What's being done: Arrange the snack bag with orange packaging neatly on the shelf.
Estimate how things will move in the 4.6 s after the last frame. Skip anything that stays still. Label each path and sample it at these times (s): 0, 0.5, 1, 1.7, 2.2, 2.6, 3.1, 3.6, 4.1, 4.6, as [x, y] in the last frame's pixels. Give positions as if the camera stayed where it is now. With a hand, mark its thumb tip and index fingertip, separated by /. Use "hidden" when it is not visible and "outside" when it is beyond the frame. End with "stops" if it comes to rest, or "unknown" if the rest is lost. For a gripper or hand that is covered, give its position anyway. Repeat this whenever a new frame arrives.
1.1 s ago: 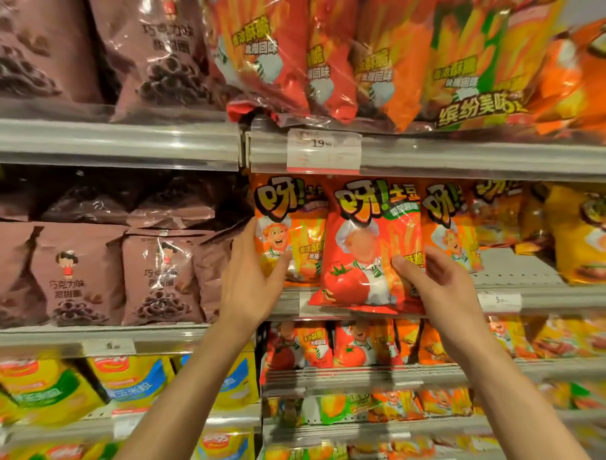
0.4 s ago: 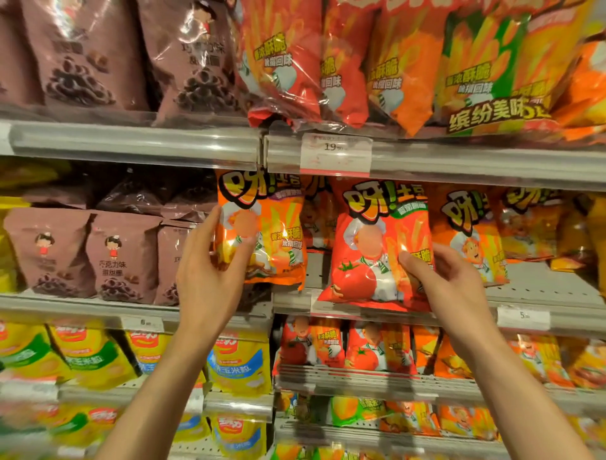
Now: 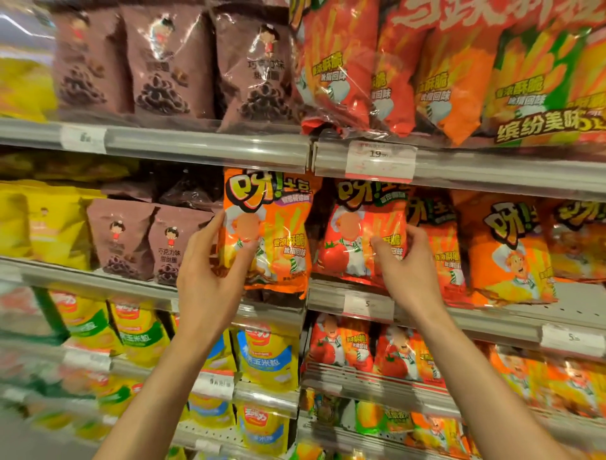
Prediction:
orange potato snack bag: [268, 230] [276, 236] [281, 242] [410, 280] outside outside outside outside outside outside
red tomato snack bag: [365, 232] [352, 232] stops
orange potato snack bag: [509, 249] [509, 249] [509, 249] [509, 249] [509, 249] [523, 249] [507, 251] [492, 253] [497, 254] [503, 254]
left hand: [250, 240]/[222, 210] [259, 250]/[233, 219] [265, 261]/[242, 229] [388, 300]/[368, 272] outside [568, 262]/[521, 230] [532, 249]/[495, 218] [499, 220]/[459, 211] [512, 223]/[468, 204] [554, 268]/[519, 234]
right hand: [373, 235]/[398, 223] [335, 254]/[349, 226] [330, 245]/[348, 222] [441, 303]/[450, 276] outside outside outside outside outside outside

